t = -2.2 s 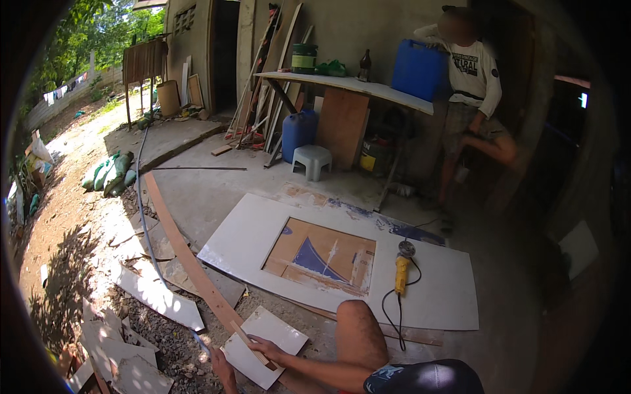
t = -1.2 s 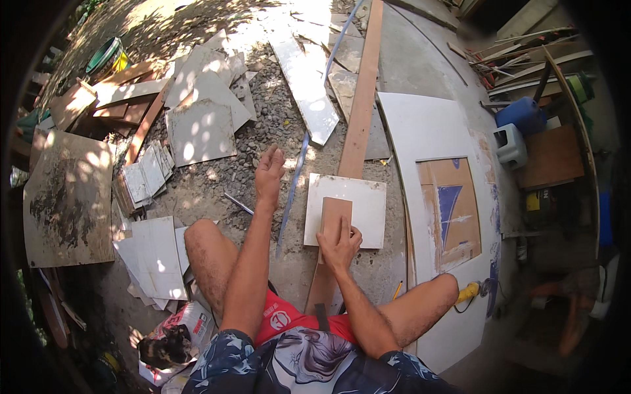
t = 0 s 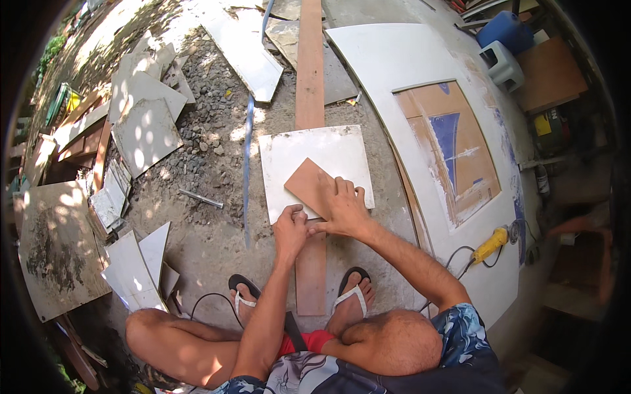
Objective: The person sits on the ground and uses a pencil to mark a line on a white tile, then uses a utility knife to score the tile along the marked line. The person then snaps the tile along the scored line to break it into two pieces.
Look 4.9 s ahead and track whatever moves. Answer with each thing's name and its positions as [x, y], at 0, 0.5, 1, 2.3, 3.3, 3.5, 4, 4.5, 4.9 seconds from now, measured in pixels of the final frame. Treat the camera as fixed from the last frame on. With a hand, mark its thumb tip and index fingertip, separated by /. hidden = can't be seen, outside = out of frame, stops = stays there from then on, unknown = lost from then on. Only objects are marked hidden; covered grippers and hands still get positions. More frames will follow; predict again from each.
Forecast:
small rectangular plywood block: [314, 188] [335, 197] [338, 195] [342, 188] [380, 162] [374, 174] [389, 189] [349, 187] [293, 187]
left hand: [301, 214]/[292, 205] [307, 222]/[300, 177] [313, 219]/[309, 179] [279, 207]/[268, 194] [319, 193]/[305, 167] [230, 167]/[201, 165] [280, 173]/[266, 152] [274, 191]/[270, 183] [261, 207]/[258, 195]
right hand: [320, 224]/[323, 172] [368, 211]/[358, 171] [375, 210]/[367, 171] [367, 214]/[368, 170] [385, 195]/[380, 172] [374, 197]/[367, 175] [398, 204]/[397, 185] [352, 199]/[357, 181] [301, 223]/[314, 189]

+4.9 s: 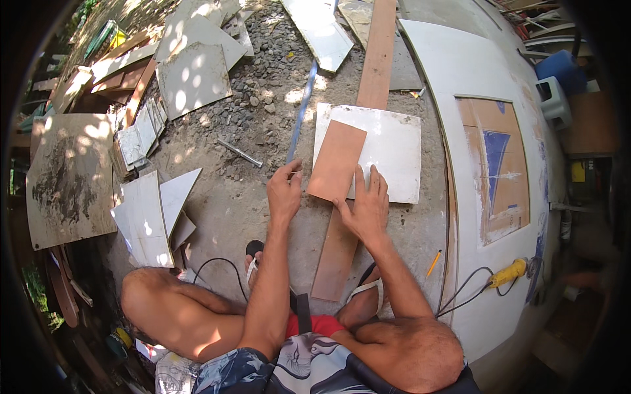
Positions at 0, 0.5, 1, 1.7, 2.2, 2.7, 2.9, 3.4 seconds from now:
left hand: [298, 175]/[297, 162] [320, 202]/[313, 179] [321, 199]/[317, 177] [316, 194]/[315, 176] stops
right hand: [337, 201]/[359, 168] [350, 201]/[357, 164] [352, 200]/[356, 169] stops

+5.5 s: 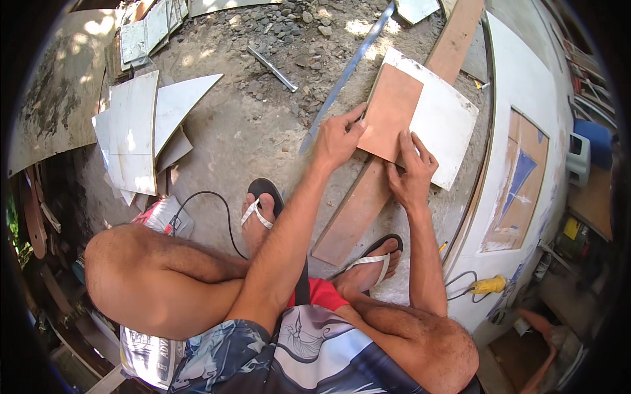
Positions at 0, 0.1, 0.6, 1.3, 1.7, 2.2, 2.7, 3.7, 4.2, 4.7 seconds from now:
small rectangular plywood block: [390, 111] [391, 111] [390, 110] [390, 110] [390, 109] [394, 108] [395, 108] [385, 109] [376, 106] [367, 103]
left hand: [365, 123]/[360, 105] [365, 124]/[363, 107] [366, 122]/[367, 103] [364, 120]/[366, 103] [362, 117]/[364, 101] [381, 109]/[366, 84] [385, 115]/[369, 85] [377, 110]/[365, 82] [387, 74]/[350, 79] [380, 68]/[345, 82]
right hand: [392, 163]/[405, 132] [393, 163]/[406, 131] [393, 160]/[406, 128] [390, 158]/[405, 128] [389, 157]/[403, 127] [389, 163]/[404, 128] [392, 161]/[406, 130] [388, 162]/[401, 127] [451, 161]/[470, 156] [450, 144]/[451, 139]

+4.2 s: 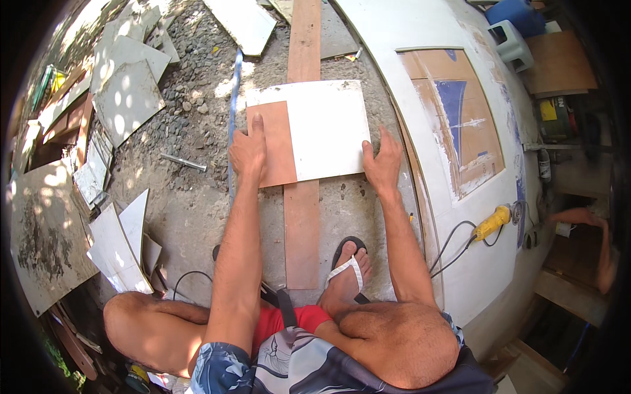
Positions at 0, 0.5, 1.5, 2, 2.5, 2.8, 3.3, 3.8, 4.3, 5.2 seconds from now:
small rectangular plywood block: [273, 144] [267, 145] [283, 163] [285, 161] [285, 162] [279, 163] [288, 159] [302, 149] [301, 146] [300, 143]
white rectangular tile: [310, 132] [304, 130] [324, 155] [326, 150] stops
left hand: [260, 114]/[244, 135] [255, 112]/[243, 139] [281, 130]/[257, 149] [280, 133]/[257, 141] [280, 139]/[256, 145] [274, 139]/[251, 143] [280, 140]/[258, 140] [295, 140]/[277, 144] stops
right hand: [366, 144]/[383, 126] [360, 129]/[361, 123] [374, 164]/[386, 154] [298, 207]/[298, 177] [299, 207]/[297, 180] [333, 207]/[344, 182] [304, 178]/[316, 155] [316, 168]/[320, 145] [316, 167]/[319, 144] [316, 176]/[324, 145]

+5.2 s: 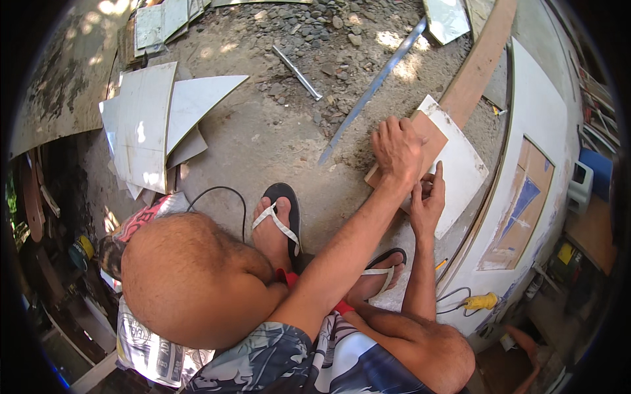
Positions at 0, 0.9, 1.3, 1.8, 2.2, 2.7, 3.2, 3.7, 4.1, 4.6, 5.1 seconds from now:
small rectangular plywood block: [422, 146] [416, 146] [411, 150] [390, 148] [417, 148] [393, 159] [406, 151] stops
slim metal scoring tool: [297, 73] [297, 73] [297, 73] [297, 73] [287, 66] [381, 49] [442, 143] [432, 134] [432, 133] [424, 126] [432, 132]
left hand: [422, 137]/[405, 126] [416, 133]/[396, 123] [412, 131]/[406, 109] [410, 134]/[405, 118] [422, 142]/[403, 125] [415, 148]/[402, 133] stops
right hand: [413, 182]/[437, 163] [390, 201]/[404, 179] [390, 206]/[402, 179] [449, 129]/[448, 115] [298, 77]/[302, 73] [390, 70]/[391, 67] [449, 157]/[450, 156] [440, 150]/[440, 146] stops

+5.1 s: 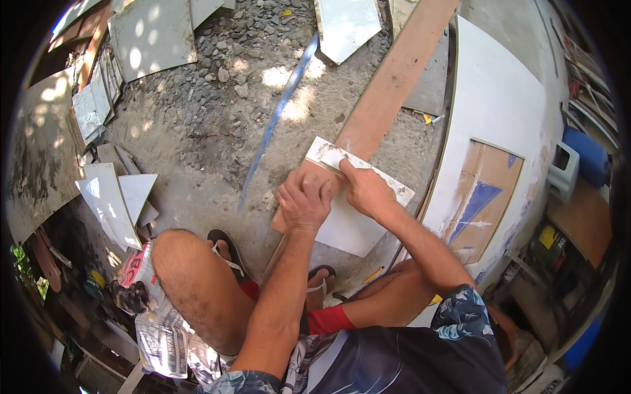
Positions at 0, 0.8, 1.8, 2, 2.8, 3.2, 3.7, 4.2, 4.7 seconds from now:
slim metal scoring tool: [333, 169] [356, 180] [322, 164] [364, 186] [352, 181] [344, 169] [347, 167] [350, 165] [324, 228]
left hand: [327, 182]/[310, 174] [322, 181]/[306, 174] [321, 181]/[304, 173] [320, 181]/[304, 172] [316, 178]/[304, 171] [316, 174]/[298, 166] [311, 197]/[312, 157] [300, 180]/[320, 163] [292, 186]/[316, 162]
right hand: [344, 181]/[346, 175] [366, 188]/[370, 186] [332, 179]/[335, 172] [373, 195]/[377, 190] [332, 185]/[340, 192] [327, 179]/[338, 182] [329, 176]/[341, 176] [327, 171]/[341, 173] [318, 235]/[317, 229]

